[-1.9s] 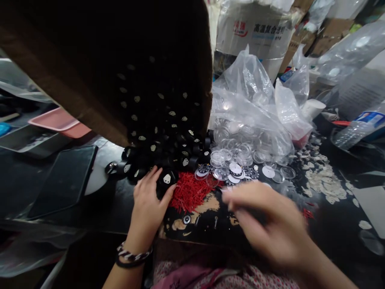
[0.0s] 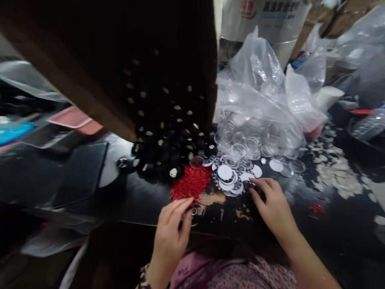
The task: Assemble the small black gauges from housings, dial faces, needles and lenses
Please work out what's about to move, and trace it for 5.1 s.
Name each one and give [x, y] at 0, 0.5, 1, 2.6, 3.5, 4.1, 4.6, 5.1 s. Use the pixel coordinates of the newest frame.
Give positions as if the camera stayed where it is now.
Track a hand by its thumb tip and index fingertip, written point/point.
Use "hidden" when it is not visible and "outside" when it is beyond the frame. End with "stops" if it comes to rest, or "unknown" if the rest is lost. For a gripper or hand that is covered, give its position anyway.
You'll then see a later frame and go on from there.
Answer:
round black gauge housing: [173, 173] [176, 173] hidden [187, 210] [213, 203] [191, 210] hidden hidden
black printed dial face: hidden hidden hidden hidden [217, 204] [195, 210] hidden hidden
left hand: [188, 212]/[193, 200] [177, 181]/[170, 168] unknown
right hand: [253, 190]/[249, 180] [259, 184]/[256, 181] [274, 184]/[268, 179] [250, 178]/[246, 175] [222, 198]/[224, 195] [211, 189]/[213, 191] [208, 195]/[211, 195] [212, 197]/[214, 201]

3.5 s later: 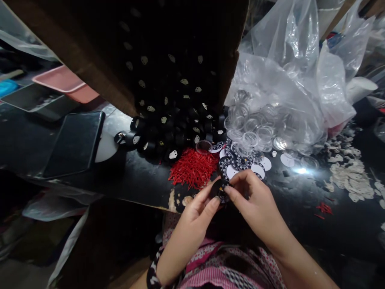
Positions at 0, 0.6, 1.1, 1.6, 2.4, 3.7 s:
round black gauge housing: [220, 191] [195, 195] hidden hidden [203, 190] [215, 188]
black printed dial face: [223, 193] [197, 195] hidden hidden [204, 189] [217, 187]
left hand: [219, 197]/[220, 181] [193, 194]/[193, 184] unknown
right hand: [229, 186]/[231, 184] [216, 176]/[217, 177] [211, 182]/[214, 182] [217, 184]/[219, 188] [224, 190]/[222, 193] [225, 194]/[225, 202]

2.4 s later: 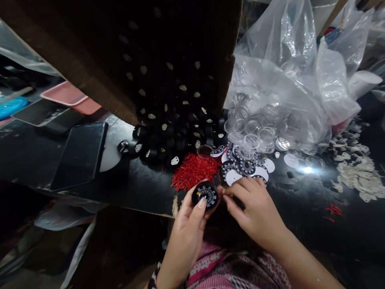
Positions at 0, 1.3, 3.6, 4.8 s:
round black gauge housing: [205, 196] [217, 194] [212, 211] hidden
round black gauge housing: [174, 161] [174, 161] [174, 161] [203, 212]
black printed dial face: [206, 195] [219, 192] hidden hidden
left hand: [201, 194]/[200, 181] [219, 195]/[219, 183] [222, 215]/[226, 192] [201, 218]/[202, 192]
right hand: [226, 195]/[225, 198] [227, 200]/[228, 207] [220, 191]/[218, 206] [224, 210]/[211, 203]

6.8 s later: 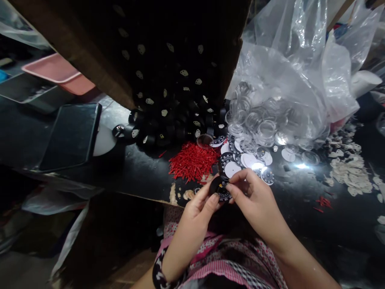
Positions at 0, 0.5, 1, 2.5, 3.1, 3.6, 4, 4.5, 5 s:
round black gauge housing: [220, 189] [201, 211] [179, 192] [216, 190] [223, 183] [223, 183] [221, 189] [228, 198] hidden
black printed dial face: [223, 191] [205, 212] [182, 192] [218, 191] [219, 184] [221, 184] [222, 191] hidden hidden
small red needle: hidden hidden hidden [220, 194] [220, 188] [221, 184] hidden hidden hidden
clear round lens: hidden hidden hidden hidden hidden [274, 135] [223, 189] [228, 201] hidden
left hand: [218, 194]/[220, 179] [201, 213]/[202, 199] [184, 191]/[187, 182] [217, 193]/[218, 181] [214, 189]/[216, 181] [213, 183]/[215, 171] [221, 186]/[223, 172] [232, 199]/[232, 182] [142, 216]/[140, 198]
right hand: [229, 185]/[231, 185] [218, 204]/[212, 200] [209, 180]/[211, 183] [226, 194]/[231, 206] [225, 187]/[225, 191] [270, 135]/[268, 130] [229, 185]/[216, 177] [234, 174]/[233, 191] [214, 192]/[213, 200]

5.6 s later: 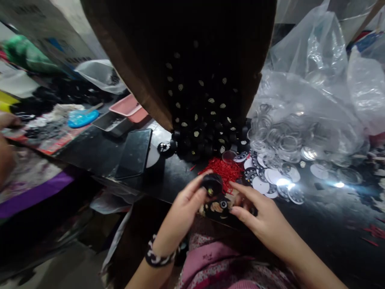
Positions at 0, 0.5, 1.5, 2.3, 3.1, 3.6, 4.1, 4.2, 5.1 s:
round black gauge housing: [211, 186] [230, 198] [241, 209] [248, 203] [235, 217] [215, 201] [211, 204] [217, 207] [240, 201]
black printed dial face: hidden hidden [289, 185] [251, 205] [237, 219] [216, 201] [212, 204] [219, 207] [241, 201]
left hand: [203, 182]/[206, 170] [224, 197]/[228, 190] [233, 200]/[243, 199] [245, 204]/[247, 191] [235, 219]/[236, 204] [218, 200]/[219, 192] [214, 203]/[215, 196] [218, 207]/[219, 198] [243, 205]/[242, 192]
right hand: [235, 205]/[229, 192] [276, 189]/[276, 175] [297, 186]/[292, 186] [258, 200]/[256, 197] [248, 212]/[241, 205] [236, 192]/[238, 194] [251, 207]/[251, 209] [251, 211]/[251, 212] [251, 206]/[249, 213]

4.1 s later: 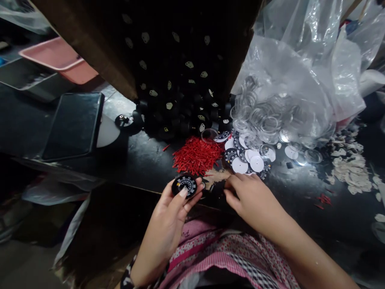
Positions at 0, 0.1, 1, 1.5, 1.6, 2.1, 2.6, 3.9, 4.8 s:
round black gauge housing: [185, 187] [192, 190] [217, 182] [217, 189] [217, 191] [221, 184] [224, 183] [230, 181] [232, 184]
black printed dial face: [186, 187] [194, 190] [218, 182] hidden hidden hidden [226, 183] [231, 181] [232, 186]
small red needle: hidden hidden [220, 185] hidden hidden hidden [226, 183] [231, 181] hidden
clear round lens: hidden hidden hidden hidden hidden hidden hidden [257, 142] [233, 185]
left hand: [188, 186]/[189, 179] [193, 189]/[194, 180] [220, 186]/[219, 173] [219, 194]/[219, 181] [218, 196]/[219, 181] [217, 187]/[218, 175] [220, 186]/[215, 169] [222, 179]/[227, 172] [233, 184]/[232, 169]
right hand: [227, 187]/[227, 189] [227, 191]/[227, 191] [228, 187]/[225, 193] [227, 193]/[231, 204] [227, 193]/[232, 206] [228, 184]/[224, 188] [272, 129]/[275, 123] [255, 144]/[254, 136] [241, 169]/[235, 172]

